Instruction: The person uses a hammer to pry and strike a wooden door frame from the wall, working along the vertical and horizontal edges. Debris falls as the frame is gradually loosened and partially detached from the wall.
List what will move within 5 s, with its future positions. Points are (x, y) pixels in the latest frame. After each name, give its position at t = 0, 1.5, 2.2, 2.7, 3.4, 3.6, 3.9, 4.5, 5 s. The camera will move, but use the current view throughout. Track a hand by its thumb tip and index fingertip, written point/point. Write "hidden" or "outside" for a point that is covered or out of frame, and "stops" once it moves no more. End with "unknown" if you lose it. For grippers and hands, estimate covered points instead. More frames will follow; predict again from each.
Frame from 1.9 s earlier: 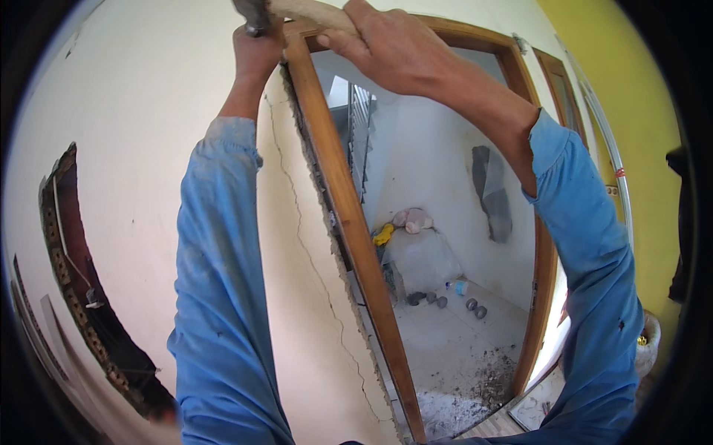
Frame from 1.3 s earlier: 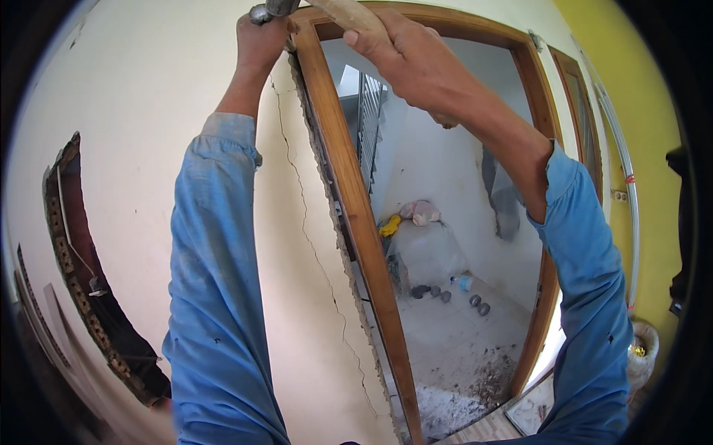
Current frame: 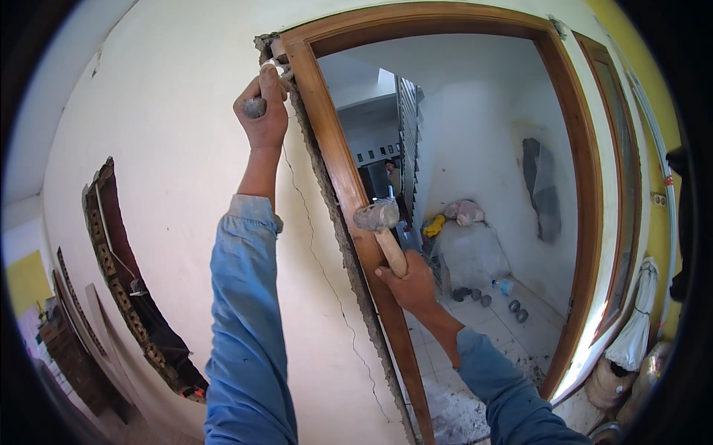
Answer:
wooden-handled club hammer: (385, 238) (367, 261) (374, 259) (375, 258) (411, 211) (395, 105) hidden hidden hidden
long steel chisel: (267, 91) (243, 89) (237, 53) (232, 56) (247, 47) (248, 42) (252, 39) stops
left hand: (272, 67)/(283, 94) (255, 42)/(265, 74) (216, 15)/(228, 46) (206, 20)/(224, 39) (252, 15)/(260, 39) (264, 15)/(267, 43) (268, 13)/(268, 45) (266, 20)/(268, 37) (266, 29)/(265, 38)
right hand: (379, 272)/(398, 265) (374, 276)/(387, 267) (378, 275)/(390, 267) (377, 274)/(391, 267) (396, 243)/(411, 244) (405, 142)/(423, 151) (214, 34)/(244, 8) (157, 71)/(222, 34) (119, 57)/(204, 11)

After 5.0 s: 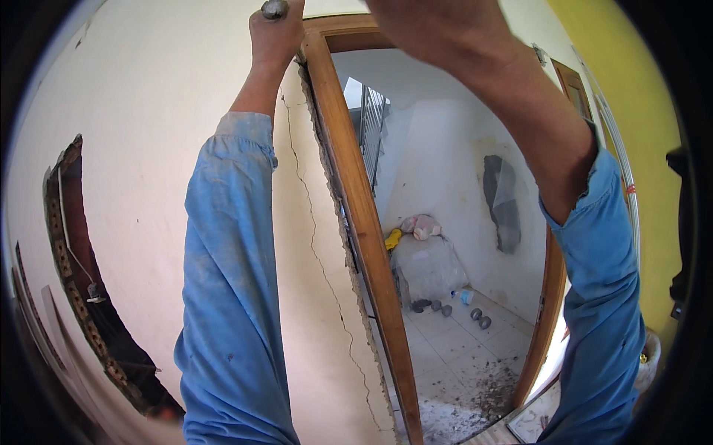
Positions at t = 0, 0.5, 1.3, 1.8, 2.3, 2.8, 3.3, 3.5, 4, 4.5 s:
wooden-handled club hammer: hidden hidden (307, 11) (313, 14) (384, 234) (369, 262) (366, 268) (364, 269) (359, 271) (399, 422)
long steel chisel: (278, 17) (277, 17) (272, 27) (276, 30) (282, 36) (290, 59) (311, 102) (273, 39) (229, 235) (377, 439)
left hand: (293, 11)/(287, 20) (292, 10)/(286, 21) (293, 9)/(289, 13) (294, 11)/(292, 10) (291, 2)/(290, 27) (295, 20)/(296, 55) (325, 83)/(319, 102) outside/(246, 28) (182, 165)/(193, 216) (342, 410)/(360, 422)
right hand: outside outside (323, 34)/(354, 37) (336, 36)/(355, 40) (375, 251)/(390, 240) (365, 274)/(383, 261) (366, 273)/(382, 264) (367, 273)/(383, 264) (371, 270)/(383, 261) (408, 440)/(405, 431)

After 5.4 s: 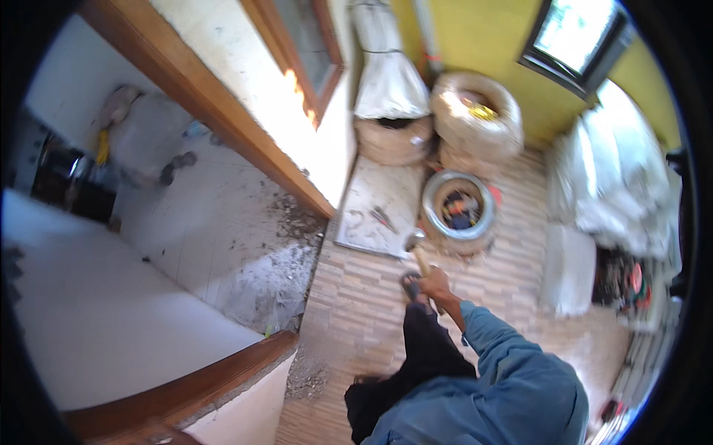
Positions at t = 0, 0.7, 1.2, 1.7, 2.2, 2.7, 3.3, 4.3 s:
wooden-handled club hammer: (422, 261) hidden hidden (89, 304) hidden hidden hidden hidden
left hand: (154, 417)/(136, 437) (129, 422)/(133, 433) (112, 416)/(122, 438) (115, 411)/(132, 436) (122, 420)/(140, 444) outside outside outside
right hand: (419, 280)/(427, 274) (382, 219)/(388, 217) (330, 269)/(333, 267) (99, 307)/(101, 306) unknown

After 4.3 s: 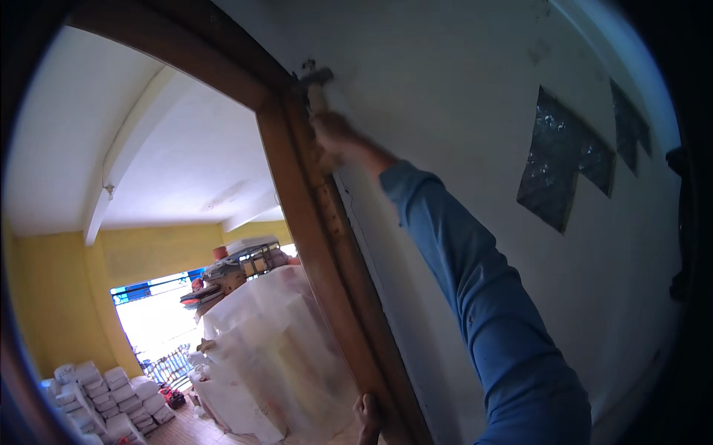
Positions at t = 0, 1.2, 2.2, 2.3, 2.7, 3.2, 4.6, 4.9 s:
wooden-handled club hammer: (319, 106) (323, 108) (317, 102) (317, 101) (409, 57) (316, 104) hidden hidden
brown wooden door frame: (332, 273) (331, 272) (332, 273) (331, 274) (330, 272) (328, 273) (385, 394) (391, 403)
left hand: (367, 393)/(377, 397) (365, 392)/(374, 397) (364, 395)/(373, 398) (363, 395)/(372, 399) (366, 395)/(374, 397) (362, 395)/(372, 400) (343, 385)/(352, 377) (348, 382)/(359, 378)
right hand: (346, 89)/(348, 101) (318, 123)/(319, 135) (307, 112)/(311, 123) (308, 113)/(314, 124) (382, 60)/(380, 74) (305, 114)/(311, 125) unknown

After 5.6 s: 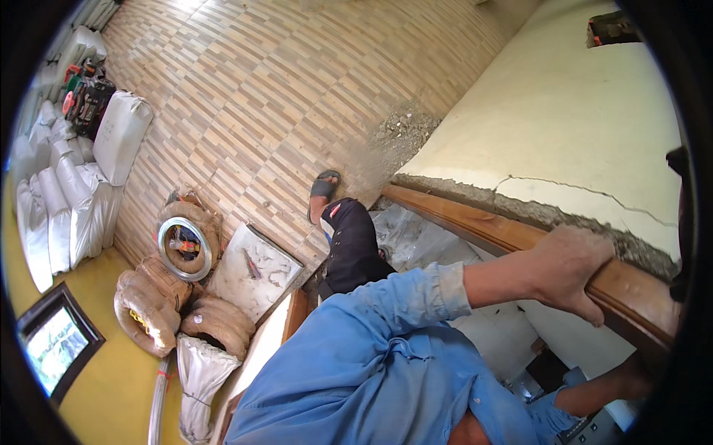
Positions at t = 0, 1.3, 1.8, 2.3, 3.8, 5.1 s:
brown wooden door frame: (629, 295) (590, 384) hidden hidden hidden hidden
left hand: (584, 319)/(599, 261) (569, 340)/(589, 290) (562, 309)/(579, 257) (570, 246)/(582, 207) (574, 147)/(564, 126) (554, 112)/(545, 99)

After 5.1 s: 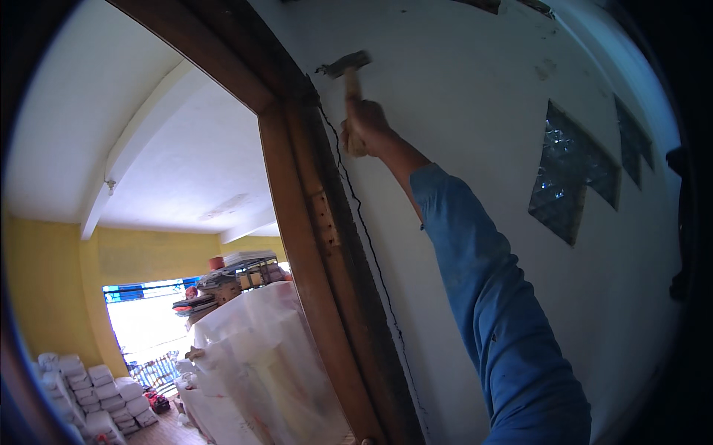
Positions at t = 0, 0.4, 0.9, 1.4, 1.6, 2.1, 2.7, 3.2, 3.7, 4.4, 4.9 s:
wooden-handled club hammer: (352, 91) (321, 109) (330, 101) (319, 111) (318, 111) (402, 75) (321, 106) (328, 107) (329, 105) (319, 109) (378, 77)
right hand: (347, 95)/(346, 112) (327, 106)/(324, 122) (329, 101)/(330, 120) (313, 114)/(312, 130) (311, 114)/(312, 131) (372, 78)/(363, 90) (319, 104)/(322, 122) (330, 103)/(328, 117) (326, 101)/(328, 119) (312, 107)/(314, 123) (357, 83)/(350, 97)

